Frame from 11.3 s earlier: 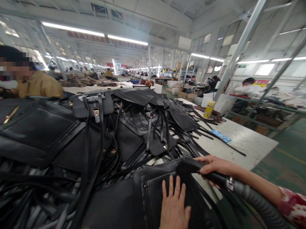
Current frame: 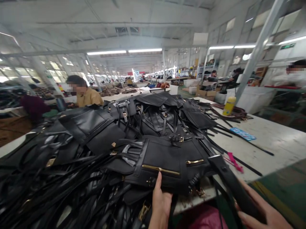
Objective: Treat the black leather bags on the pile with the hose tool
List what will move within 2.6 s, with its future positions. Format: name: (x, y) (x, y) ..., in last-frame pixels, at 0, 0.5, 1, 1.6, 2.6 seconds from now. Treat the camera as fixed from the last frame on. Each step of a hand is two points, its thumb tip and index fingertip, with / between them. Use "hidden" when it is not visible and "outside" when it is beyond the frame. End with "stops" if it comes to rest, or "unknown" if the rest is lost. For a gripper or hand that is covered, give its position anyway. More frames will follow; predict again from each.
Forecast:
black hose tool with nozzle: hidden (202, 195) (206, 163) (195, 148) (150, 131)
left hand: (162, 174)/(163, 171) (167, 180)/(172, 182) unknown

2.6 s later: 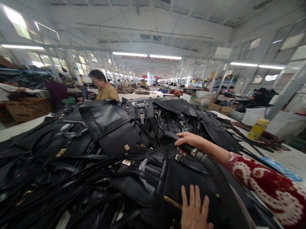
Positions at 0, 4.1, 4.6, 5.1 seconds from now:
black hose tool with nozzle: (178, 142) (226, 178) (273, 189) outside
black leather bag with gold zipper: (177, 184) hidden hidden (187, 164)
right hand: (176, 147)/(173, 143) (222, 179)/(214, 164) (267, 199)/(267, 177) outside/(285, 210)

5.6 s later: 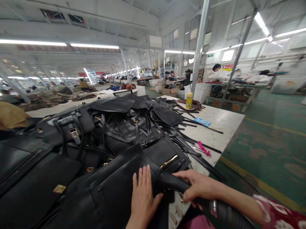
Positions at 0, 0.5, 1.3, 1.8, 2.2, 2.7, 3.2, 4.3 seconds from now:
black hose tool with nozzle: (178, 185) (175, 182) (155, 156) (136, 167) (102, 197) (103, 198) (100, 196) outside
black leather bag with gold zipper: (115, 194) (112, 197) (107, 200) outside outside outside outside (101, 228)
left hand: (156, 191)/(149, 168) (157, 191)/(149, 168) (163, 196)/(154, 176) (134, 209)/(133, 190) (76, 199)/(70, 190) (79, 202)/(70, 192) (82, 202)/(79, 195) (85, 198)/(87, 201)
right hand: (188, 200)/(171, 180) (182, 195)/(168, 175) (150, 159)/(146, 150) (131, 174)/(128, 155) (99, 219)/(92, 187) (95, 219)/(95, 186) (92, 218)/(93, 184) outside

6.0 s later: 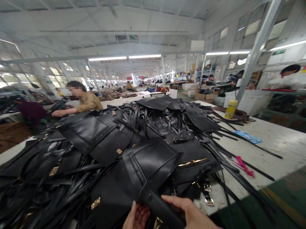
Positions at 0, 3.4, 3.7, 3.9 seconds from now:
black hose tool with nozzle: (160, 207) hidden (230, 188) (214, 200)
black leather bag with gold zipper: (134, 178) (122, 173) (144, 177) (143, 177)
left hand: (137, 204)/(140, 202) (151, 148)/(153, 147) (160, 172)/(163, 165) (151, 171)/(155, 165)

